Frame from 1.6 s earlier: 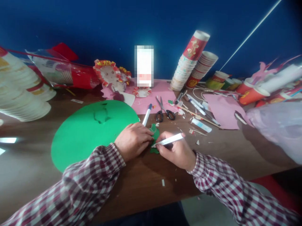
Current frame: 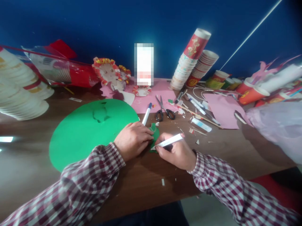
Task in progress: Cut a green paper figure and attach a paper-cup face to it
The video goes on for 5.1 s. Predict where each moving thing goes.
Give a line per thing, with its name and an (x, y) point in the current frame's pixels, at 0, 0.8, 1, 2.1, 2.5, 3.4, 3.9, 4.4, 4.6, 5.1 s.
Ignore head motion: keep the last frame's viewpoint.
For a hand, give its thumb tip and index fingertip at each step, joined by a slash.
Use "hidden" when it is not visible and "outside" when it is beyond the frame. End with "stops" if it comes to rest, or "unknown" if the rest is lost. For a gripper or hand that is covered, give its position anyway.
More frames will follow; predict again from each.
white marker with pink end: (169, 141) (169, 140) (169, 141) (168, 143) (168, 143) (169, 142) (169, 142) (169, 141) (171, 139) (175, 135)
right hand: (159, 147)/(158, 148) (158, 147)/(158, 148) (158, 148)/(157, 148) (157, 149)/(155, 149) (158, 149)/(157, 149) (158, 149)/(157, 149) (160, 149)/(159, 149) (160, 149)/(159, 149) (160, 147)/(161, 147) (164, 144)/(165, 144)

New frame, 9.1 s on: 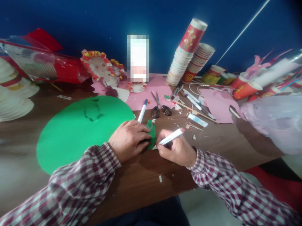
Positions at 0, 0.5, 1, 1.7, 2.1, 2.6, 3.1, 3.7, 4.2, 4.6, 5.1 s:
white marker with pink end: (169, 138) (170, 137) (171, 136) (176, 139) (174, 139) (172, 140) (173, 139) (172, 138) (173, 136) stops
right hand: (159, 147)/(160, 146) (160, 146)/(161, 145) (161, 146)/(162, 145) (163, 145)/(164, 143) (162, 146)/(164, 147) (161, 147)/(163, 148) (162, 147)/(164, 147) (162, 146)/(165, 146) (162, 144)/(164, 143) (162, 141)/(163, 141) (161, 140)/(162, 141)

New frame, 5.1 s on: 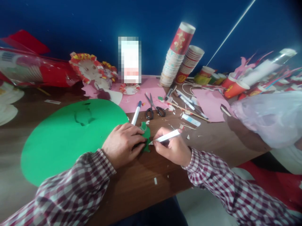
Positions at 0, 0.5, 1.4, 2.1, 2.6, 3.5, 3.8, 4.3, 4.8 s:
white marker with pink end: (166, 137) (166, 139) (166, 137) (166, 138) (166, 138) (166, 137) (166, 138) (166, 139) (173, 129)
right hand: (155, 142)/(156, 143) (155, 146)/(157, 146) (155, 144)/(156, 145) (156, 147)/(157, 147) (155, 146)/(156, 147) (157, 146)/(158, 146) (156, 147)/(157, 147) (156, 147)/(158, 148) (161, 133)/(163, 135)

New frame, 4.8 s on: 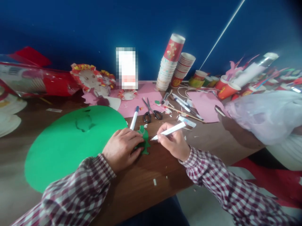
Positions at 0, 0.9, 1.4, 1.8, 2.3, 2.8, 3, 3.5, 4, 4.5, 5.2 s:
white marker with pink end: (169, 131) (162, 138) (163, 137) (163, 136) (163, 137) (164, 137) stops
right hand: (158, 136)/(160, 137) (152, 143)/(153, 144) (152, 143)/(153, 143) (153, 142)/(154, 143) (153, 144)/(154, 144) (155, 142)/(157, 143) stops

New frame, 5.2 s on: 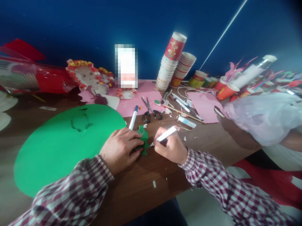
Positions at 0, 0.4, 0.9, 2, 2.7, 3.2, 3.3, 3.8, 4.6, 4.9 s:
white marker with pink end: (165, 136) (166, 135) (169, 132) (175, 121) (172, 122) (159, 131) (155, 135) (154, 136) (152, 138) (156, 133)
left hand: (141, 148)/(144, 144) (141, 148)/(144, 144) (139, 145)/(143, 141) (52, 98)/(51, 96) (156, 176)/(155, 167) (155, 181)/(148, 154) stops
right hand: (156, 142)/(157, 142) (156, 142)/(158, 143) (157, 137)/(156, 134) (164, 122)/(163, 123) (161, 125)/(161, 125) (148, 136)/(148, 137) (144, 141)/(145, 140) (144, 142)/(143, 142) (143, 143)/(142, 144) (146, 138)/(146, 140)

